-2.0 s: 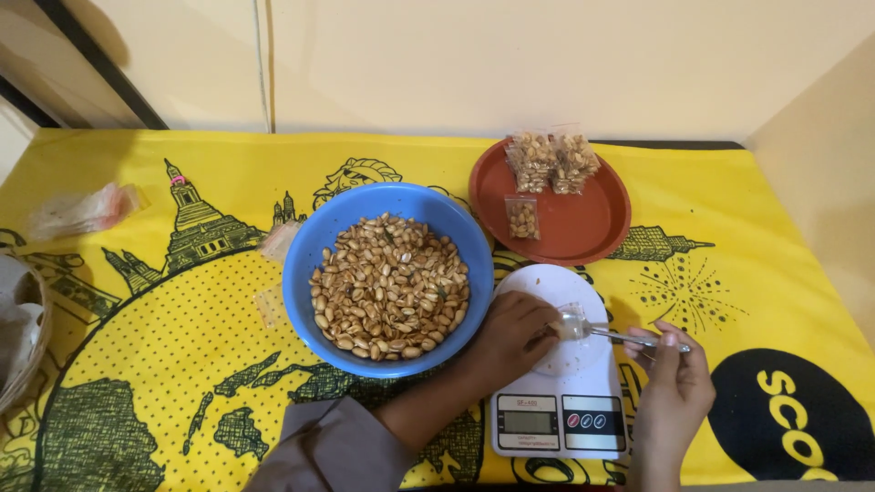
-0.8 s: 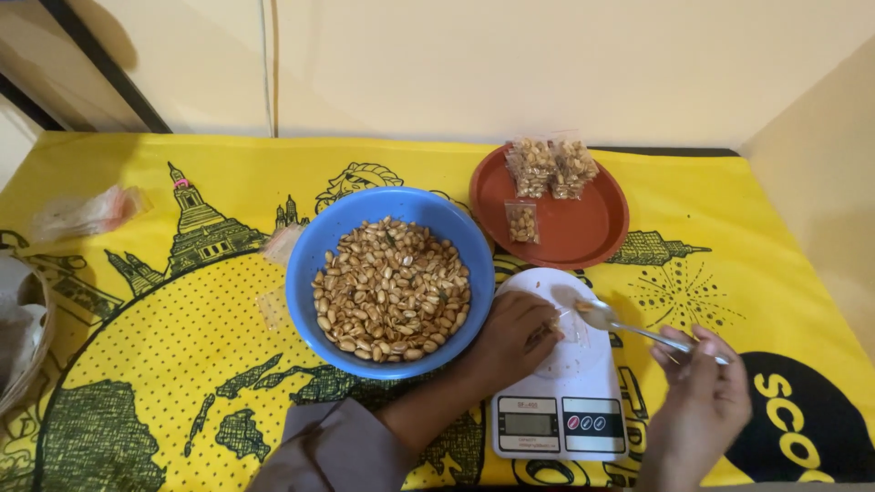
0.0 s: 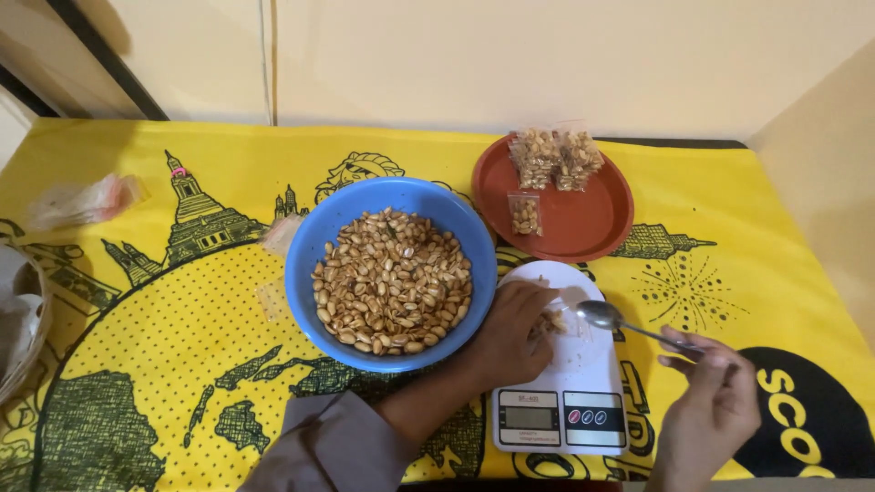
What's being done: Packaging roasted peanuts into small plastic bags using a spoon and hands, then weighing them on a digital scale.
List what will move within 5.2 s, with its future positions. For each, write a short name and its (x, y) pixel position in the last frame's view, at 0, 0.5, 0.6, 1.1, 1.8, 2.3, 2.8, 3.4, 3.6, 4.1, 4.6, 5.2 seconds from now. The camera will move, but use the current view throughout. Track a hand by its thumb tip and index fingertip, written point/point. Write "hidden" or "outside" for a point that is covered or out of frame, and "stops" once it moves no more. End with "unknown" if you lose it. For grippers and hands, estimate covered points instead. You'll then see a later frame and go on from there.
metal spoon: (640, 331) (640, 330) (658, 334) (654, 347) (646, 344) (621, 333) (627, 339) (650, 345) (663, 345) (499, 314) (635, 334) (590, 334)
left hand: (546, 342)/(559, 294) (544, 339)/(559, 300) (544, 337)/(558, 307) (546, 332)/(553, 299) (554, 330)/(550, 319) (556, 331)/(555, 317) (556, 330)/(556, 326) (555, 324)/(550, 289) (553, 317)/(548, 287) (558, 325)/(550, 324) (541, 317)/(557, 299) (535, 325)/(557, 297)
right hand: (720, 349)/(696, 341) (705, 358)/(692, 347) (739, 359)/(719, 349) (730, 353)/(708, 346) (713, 346)/(692, 340) (680, 334)/(658, 328) (687, 344)/(669, 337) (718, 356)/(704, 348) (739, 356)/(719, 350) (541, 349)/(532, 331) (691, 353)/(681, 343) (644, 361)/(630, 354)

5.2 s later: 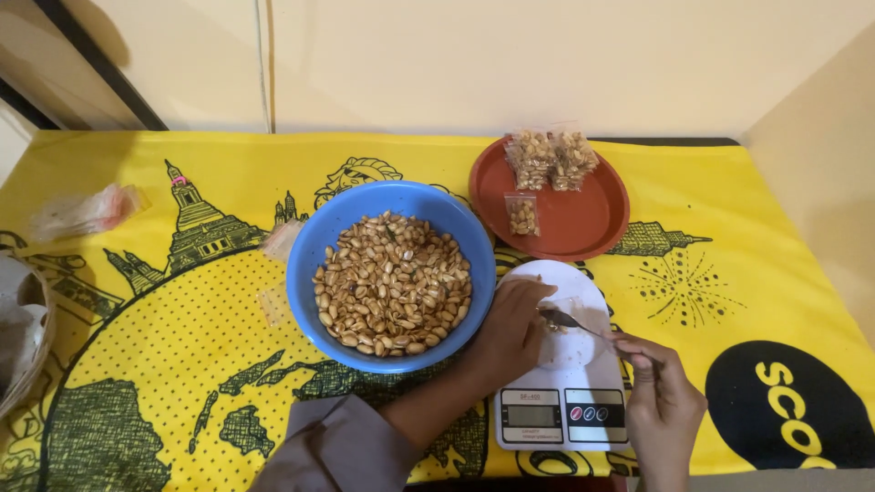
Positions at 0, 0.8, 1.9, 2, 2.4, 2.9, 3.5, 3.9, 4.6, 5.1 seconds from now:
metal spoon: (588, 329) (653, 333) (652, 337) (652, 337) (655, 339) (555, 336) (405, 323) stops
small clear bag of peanuts: (559, 318) (558, 320) (564, 319) (563, 320) (562, 320) (558, 318) (562, 323) (559, 319) (547, 300) (527, 292)
left hand: (533, 322)/(555, 294) (532, 325)/(553, 294) (545, 315)/(554, 298) (545, 317)/(555, 299) (550, 315)/(554, 299) (552, 314)/(550, 311) (551, 316)/(541, 321) (552, 327)/(552, 293) (549, 311)/(551, 296) (529, 304)/(527, 285)
right hand: (640, 354)/(627, 347) (719, 362)/(711, 346) (715, 355)/(708, 344) (715, 355)/(709, 345) (725, 358)/(715, 347) (603, 349)/(599, 348) (597, 327)/(612, 305) (577, 335)/(582, 329) (531, 389)/(530, 341) (605, 330)/(582, 290)

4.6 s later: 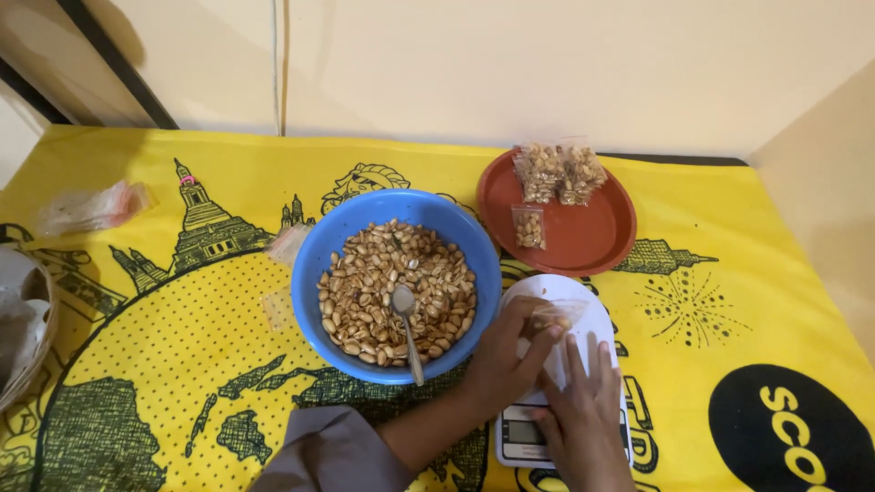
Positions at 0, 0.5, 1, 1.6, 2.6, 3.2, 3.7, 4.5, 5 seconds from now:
small clear bag of peanuts: (554, 317) (533, 309) (528, 316) (563, 329) (560, 322) (563, 338) (566, 330) (565, 347) (565, 348)
left hand: (556, 328)/(557, 313) (535, 321)/(534, 301) (529, 323)/(529, 309) (564, 339)/(568, 332) (558, 329)/(561, 323) (551, 324)/(560, 330) (566, 337)/(560, 329) (572, 350)/(565, 322) (567, 345)/(545, 317)
right hand: (532, 405)/(533, 356) (610, 348)/(588, 307) (531, 329)/(562, 283) (622, 348)/(617, 311) (719, 396)/(692, 389) (629, 365)/(635, 332) (578, 339)/(569, 326) (587, 358)/(582, 351) (592, 359)/(588, 352)

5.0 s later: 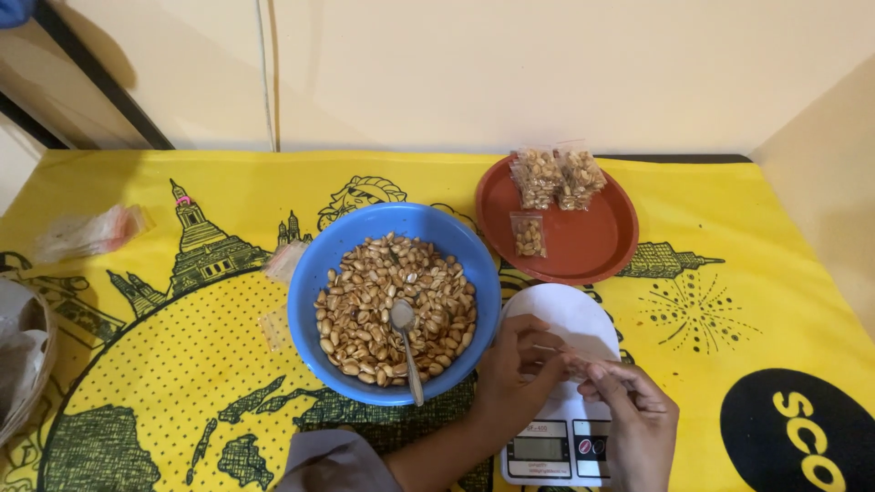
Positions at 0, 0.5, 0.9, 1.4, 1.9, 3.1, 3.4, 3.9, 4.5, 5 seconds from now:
small clear bag of peanuts: (566, 359) (570, 366) (569, 367) (570, 367) (581, 362) (593, 362) (591, 362) (594, 367) (590, 362) (588, 363)
left hand: (568, 357)/(545, 328) (572, 364)/(549, 335) (575, 364)/(546, 336) (574, 364)/(551, 336) (570, 359)/(544, 332) (589, 380)/(581, 334) (583, 378)/(577, 339) (595, 394)/(586, 340) (587, 385)/(583, 336) (582, 381)/(581, 335)
right hand: (594, 369)/(591, 362) (590, 368)/(586, 363) (578, 368)/(575, 362) (582, 367)/(583, 366) (598, 373)/(598, 374) (597, 383)/(605, 357) (593, 392)/(604, 356) (598, 389)/(628, 343) (594, 392)/(614, 361) (585, 395)/(620, 359)

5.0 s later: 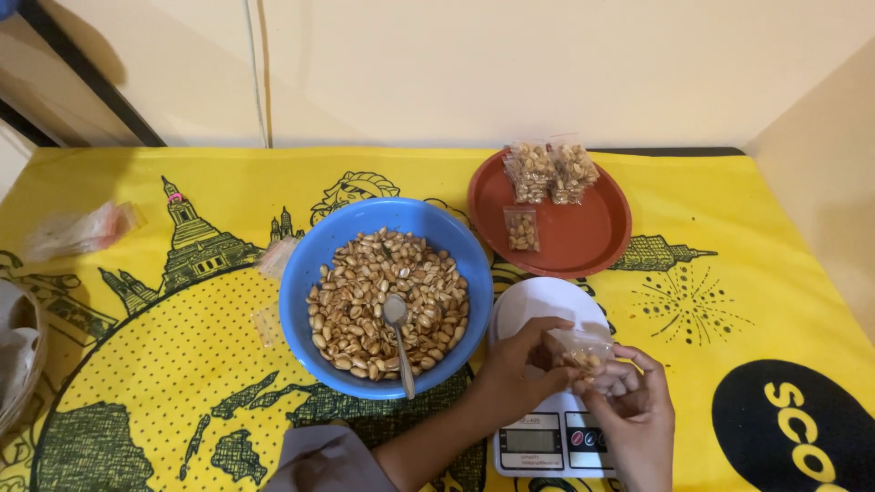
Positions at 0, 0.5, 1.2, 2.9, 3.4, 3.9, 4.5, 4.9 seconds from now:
small clear bag of peanuts: (581, 355) (585, 354) (578, 348) (632, 302) (538, 220) (522, 221) (494, 209) (492, 198)
left hand: (575, 373)/(574, 327) (579, 380)/(576, 327) (575, 374)/(569, 321) (573, 474)/(599, 447) unknown
right hand: (579, 388)/(613, 351) (589, 381)/(621, 347) (592, 380)/(592, 361) (656, 322)/(667, 294) (552, 237)/(553, 221) (533, 239)/(533, 223) (495, 223)/(497, 206) (500, 214)/(506, 209)

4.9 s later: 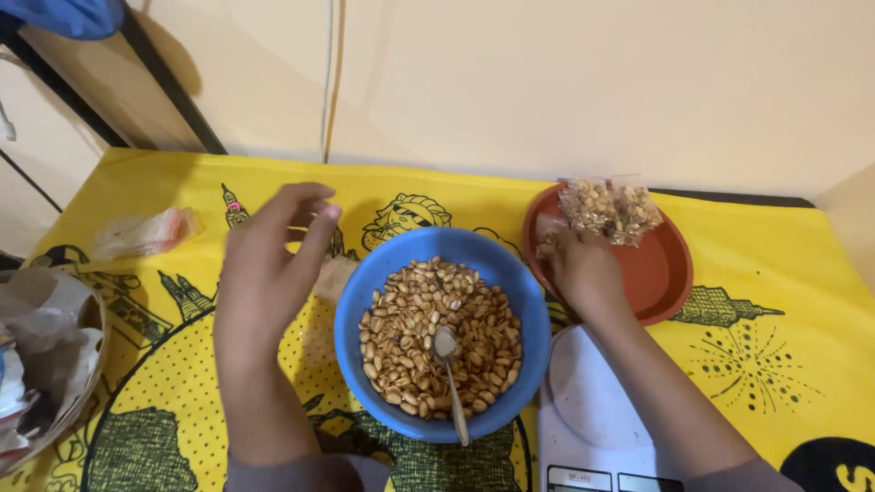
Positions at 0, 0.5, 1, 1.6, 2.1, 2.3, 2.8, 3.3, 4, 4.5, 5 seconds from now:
metal spoon: (451, 383) (451, 383) (462, 383) (512, 334) (514, 325) (520, 327) (495, 325) stops
empty clear plastic bag: (319, 347) (319, 347) (318, 350) (465, 282) (529, 315) (539, 313) (546, 314) (549, 324) (254, 222) hidden hidden
left hand: (330, 218)/(333, 206) (312, 285)/(303, 290) (305, 339)/(316, 336) (434, 278)/(434, 258) (507, 326)/(515, 315) (512, 346)/(529, 314) (524, 359)/(537, 316) (519, 358)/(518, 314) (251, 263)/(229, 249) (307, 267)/(309, 272) (315, 273)/(321, 264)
right hand: (555, 251)/(561, 246) (509, 481)/(497, 477) (481, 442)/(461, 421) (544, 342)/(524, 327) (523, 376)/(538, 344) (524, 370)/(534, 343) (537, 363)/(535, 349) (537, 362)/(537, 353) (535, 358)/(535, 340) (531, 346)/(532, 322) (546, 342)/(542, 325)

